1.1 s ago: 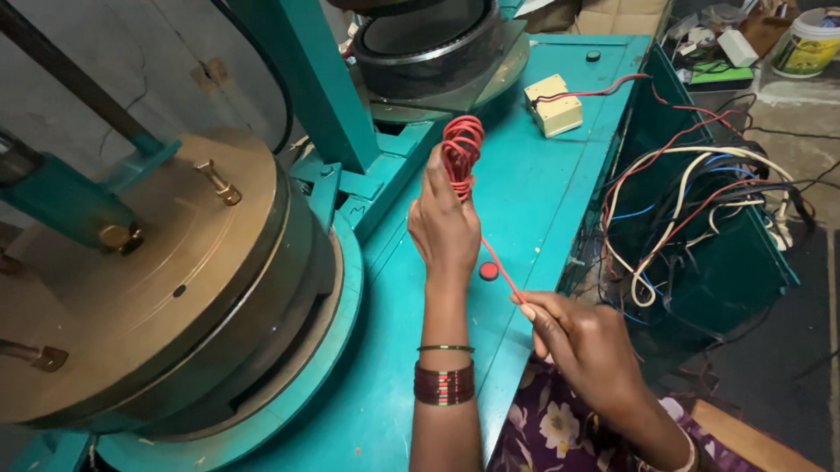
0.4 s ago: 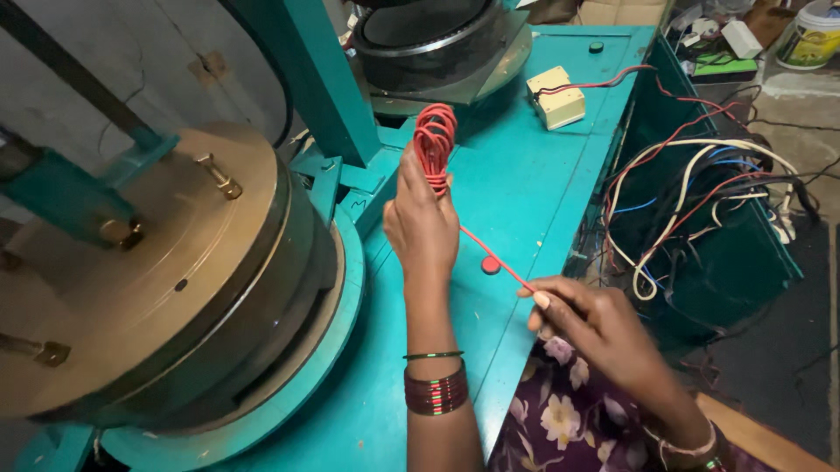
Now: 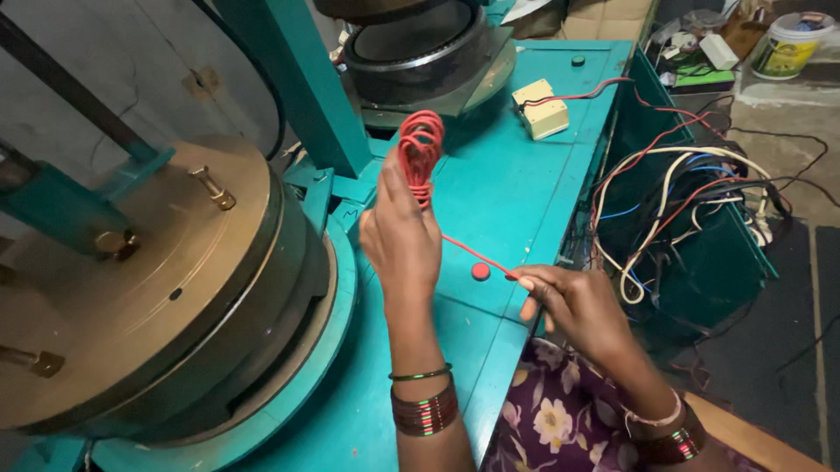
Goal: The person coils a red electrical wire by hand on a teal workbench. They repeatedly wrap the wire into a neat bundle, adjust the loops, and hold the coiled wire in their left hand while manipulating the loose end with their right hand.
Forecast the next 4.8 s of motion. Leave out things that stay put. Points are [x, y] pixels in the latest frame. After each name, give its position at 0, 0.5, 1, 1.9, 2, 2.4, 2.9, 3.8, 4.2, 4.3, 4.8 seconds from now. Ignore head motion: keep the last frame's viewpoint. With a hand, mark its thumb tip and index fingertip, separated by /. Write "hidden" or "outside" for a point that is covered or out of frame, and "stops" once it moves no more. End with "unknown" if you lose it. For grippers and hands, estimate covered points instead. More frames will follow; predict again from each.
coiled red electrical wire: [419, 189] [381, 194] [383, 193] [483, 221] [490, 220] [511, 215] [485, 201] [487, 200] [515, 212] [570, 235] [584, 227]
left hand: [419, 195]/[394, 148] [389, 191]/[348, 154] [386, 191]/[346, 153] [491, 230]/[498, 227] [497, 228]/[504, 229] [507, 220]/[530, 207] [505, 217]/[484, 179] [517, 221]/[485, 173] [534, 241]/[513, 188] [560, 261]/[548, 202] [572, 237]/[585, 237]
right hand: [526, 280]/[514, 271] [559, 282]/[536, 285] [537, 297]/[528, 298] [571, 267]/[557, 262] [559, 275]/[547, 268] [574, 265]/[561, 265] [572, 271]/[562, 256] [578, 271]/[571, 252] [570, 278]/[565, 260] [572, 272]/[573, 262] [590, 264]/[585, 248]

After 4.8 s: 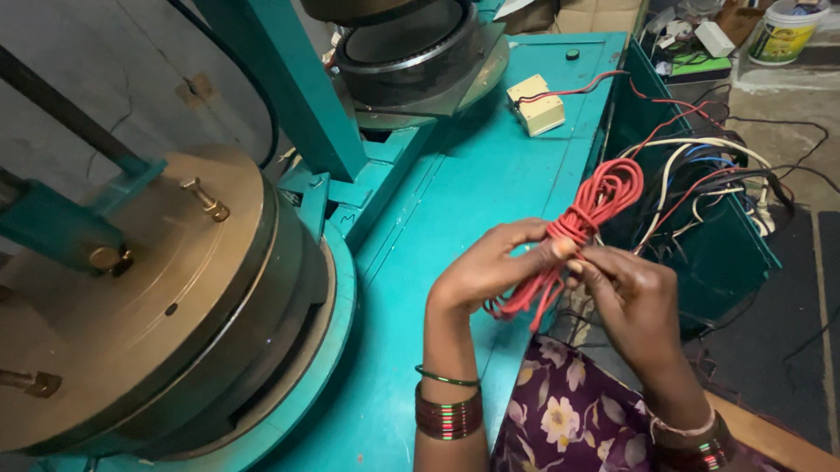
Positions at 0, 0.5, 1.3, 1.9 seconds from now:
coiled red electrical wire: [572, 228] [558, 230] [522, 198] [534, 205]
left hand: [560, 239]/[573, 238] [543, 236]/[561, 244] [549, 211]/[511, 193] [565, 231]/[525, 191]

